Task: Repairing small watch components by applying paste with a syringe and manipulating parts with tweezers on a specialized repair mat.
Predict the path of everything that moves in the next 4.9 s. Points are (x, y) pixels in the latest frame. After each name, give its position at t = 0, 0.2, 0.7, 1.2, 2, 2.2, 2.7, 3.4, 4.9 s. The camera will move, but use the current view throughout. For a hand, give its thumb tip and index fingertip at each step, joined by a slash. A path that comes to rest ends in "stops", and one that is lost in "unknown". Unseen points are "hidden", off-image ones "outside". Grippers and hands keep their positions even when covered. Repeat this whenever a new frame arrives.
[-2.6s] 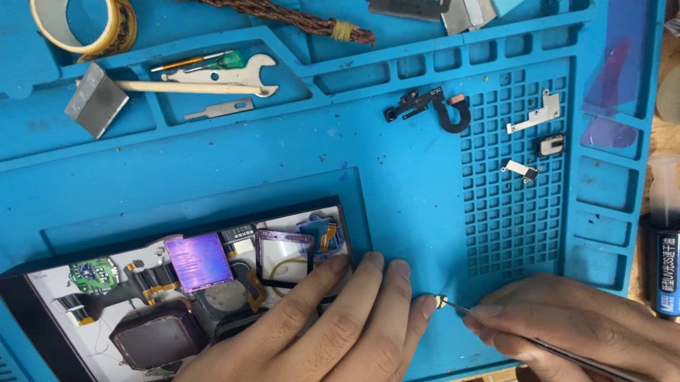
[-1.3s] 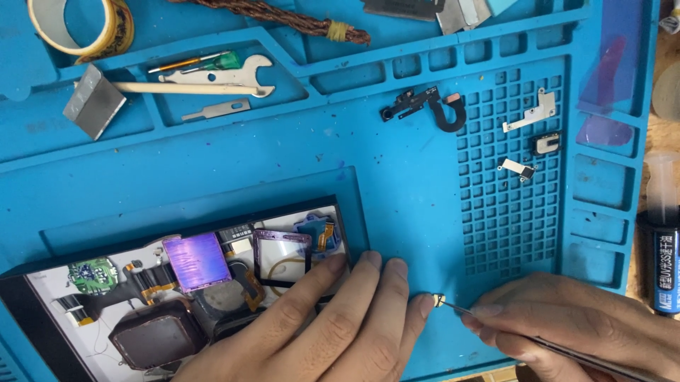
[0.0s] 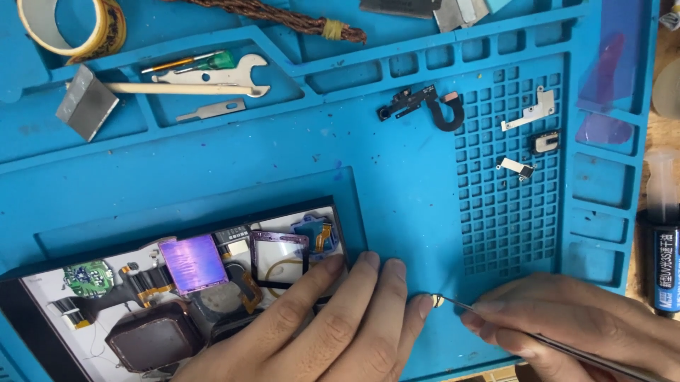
metal tweezers: (537, 336) (536, 341) (537, 341) (537, 340) (534, 342) (534, 341) (534, 341) (547, 354) (505, 368)
left hand: (401, 346)/(427, 295) (399, 344)/(427, 294) (401, 344)/(427, 294) (399, 343)/(426, 295) (396, 342)/(425, 296) (397, 342)/(424, 297) (397, 348)/(426, 297) (399, 346)/(429, 294) (388, 360)/(418, 304)
right hand: (514, 356)/(472, 302) (502, 354)/(470, 307) (499, 352)/(467, 305) (504, 353)/(471, 306) (496, 354)/(463, 309) (495, 352)/(463, 306) (495, 353)/(462, 307) (519, 364)/(478, 310) (485, 367)/(467, 323)

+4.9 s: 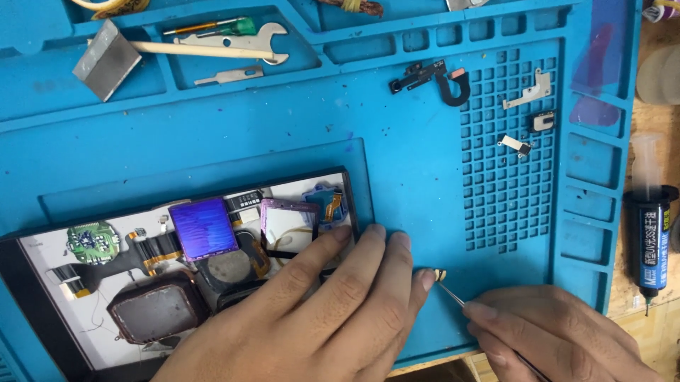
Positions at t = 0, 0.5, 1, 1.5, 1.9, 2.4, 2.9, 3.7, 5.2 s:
left hand: (400, 323)/(429, 270) (402, 321)/(429, 270) (401, 325)/(427, 271) (400, 323)/(426, 272) (403, 316)/(424, 272) (402, 318)/(426, 271) (411, 310)/(424, 270) (402, 320)/(424, 272) (402, 319)/(425, 271)

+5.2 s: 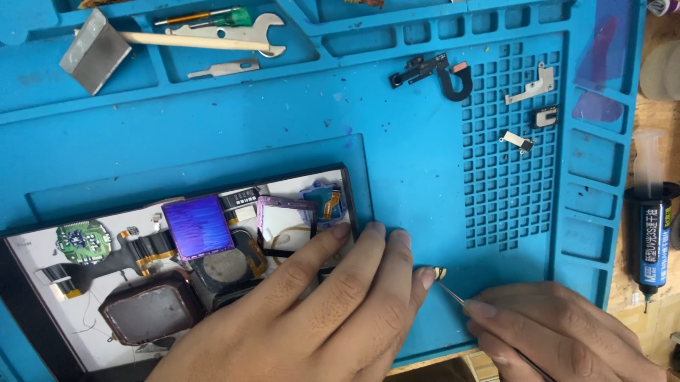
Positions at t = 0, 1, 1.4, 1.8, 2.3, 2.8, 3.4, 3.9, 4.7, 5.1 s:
metal tweezers: (506, 342) (508, 340) (508, 339) (510, 339) (510, 339) (510, 339) (510, 339) (520, 338) stops
left hand: (404, 316)/(427, 268) (400, 319)/(431, 267) (403, 317)/(428, 269) (404, 318)/(428, 270) (404, 317)/(429, 269) (398, 327)/(427, 272) (398, 330)/(429, 272) (401, 327)/(432, 271) (404, 323)/(431, 270) (410, 310)/(428, 268)
right hand: (485, 349)/(467, 302) (482, 345)/(466, 302) (484, 346)/(468, 303) (489, 347)/(471, 299) (489, 345)/(473, 300) (485, 341)/(470, 301) (487, 340)/(474, 303) (495, 337)/(479, 295) (497, 343)/(476, 295) (497, 346)/(475, 295)

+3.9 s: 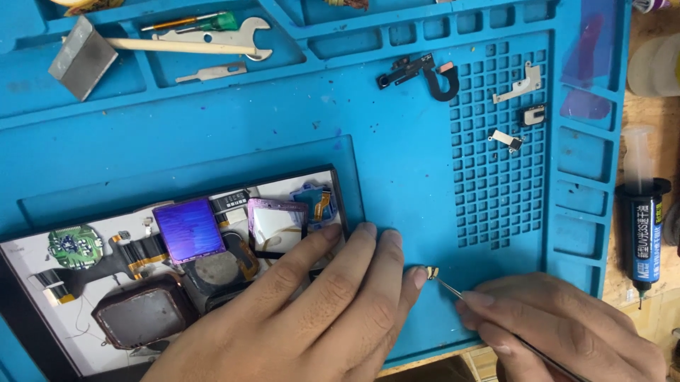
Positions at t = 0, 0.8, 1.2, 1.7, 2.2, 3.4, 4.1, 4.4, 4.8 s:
metal tweezers: (512, 334) (511, 334) (509, 333) (509, 334) (507, 333) (504, 335) (483, 337) (481, 336) (479, 333)
left hand: (393, 325)/(422, 268) (395, 321)/(421, 267) (402, 308)/(419, 266) (400, 311)/(423, 267) (398, 310)/(422, 266) (398, 310)/(421, 264) (394, 317)/(422, 265) (395, 316)/(421, 265) (402, 306)/(407, 263)
right hand: (488, 333)/(472, 292) (490, 339)/(470, 293) (490, 342)/(469, 292) (489, 344)/(469, 292) (485, 339)/(466, 297) (480, 342)/(463, 298) (467, 358)/(458, 307) (459, 351)/(453, 311) (462, 349)/(456, 307)

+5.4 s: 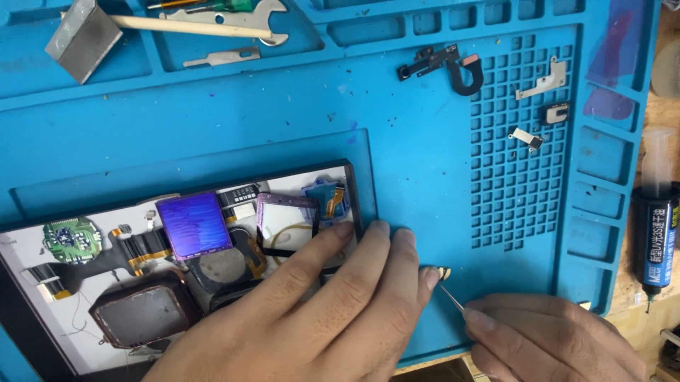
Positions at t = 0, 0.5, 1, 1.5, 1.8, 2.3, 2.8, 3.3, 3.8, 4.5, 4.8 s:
metal tweezers: (489, 340) (492, 342) (496, 344) (501, 351) outside outside outside outside outside outside outside
small round gold watch component: (443, 273) (449, 277) (448, 279) (448, 278) (455, 282) (458, 293) (458, 293) (458, 293) (458, 293) (454, 306) (462, 308)
left hand: (421, 314)/(422, 271) (414, 333)/(446, 276) (413, 330)/(447, 279) (414, 334)/(448, 280) (419, 367)/(464, 303) (441, 380)/(502, 346) outside/(501, 377) outside (525, 354)/(502, 345) (513, 380)/(497, 372) outside/(506, 376)
right hand: (469, 355)/(464, 314) (460, 349)/(467, 317) (463, 346)/(468, 322) (476, 347)/(466, 317) outside/(541, 343) outside outside outside outside outside outside/(659, 381)

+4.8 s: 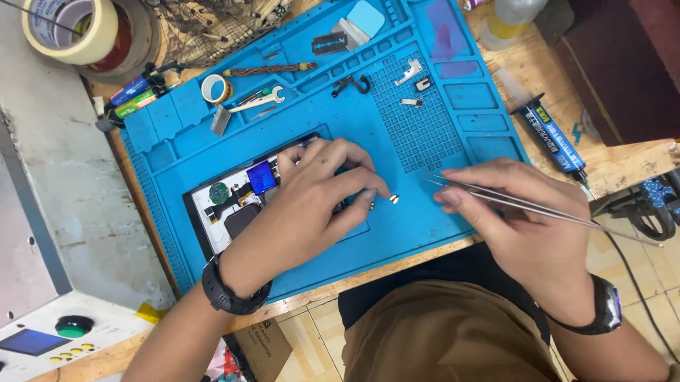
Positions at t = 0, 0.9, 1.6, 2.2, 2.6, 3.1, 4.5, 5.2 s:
metal tweezers: (521, 204) (455, 192) (431, 190) (429, 197) (433, 200) (438, 200) (431, 194) (432, 193)
small round gold watch component: (394, 198) (392, 201) (386, 198) (384, 195) stops
left hand: (375, 196)/(387, 202) (350, 222)/(364, 195) (342, 211)/(359, 189) (341, 204)/(358, 181) stops
right hand: (443, 194)/(448, 175) (422, 192)/(421, 184) (405, 191)/(403, 194) (406, 200)/(399, 195) (412, 206)/(403, 195) (417, 207)/(407, 194) (410, 199)/(402, 190) (408, 199)/(401, 190)

